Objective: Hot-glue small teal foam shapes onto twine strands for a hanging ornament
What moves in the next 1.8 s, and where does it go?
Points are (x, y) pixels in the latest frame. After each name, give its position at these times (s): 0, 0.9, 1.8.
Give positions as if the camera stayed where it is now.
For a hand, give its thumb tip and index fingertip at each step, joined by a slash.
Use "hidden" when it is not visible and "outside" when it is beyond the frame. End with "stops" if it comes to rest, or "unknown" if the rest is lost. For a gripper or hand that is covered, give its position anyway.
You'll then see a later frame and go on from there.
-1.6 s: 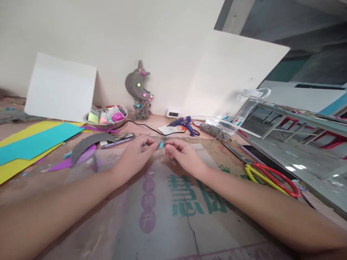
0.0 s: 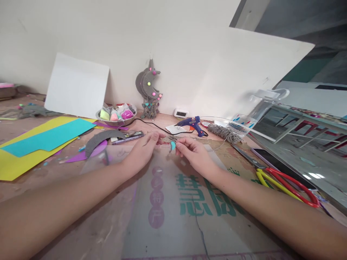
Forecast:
gray twine strand: (176, 147) (181, 150) (184, 149)
left hand: (158, 133)/(165, 137) (170, 150)/(167, 152) (172, 155)/(168, 157)
right hand: (177, 144)/(177, 150) (189, 135)/(187, 133) unknown

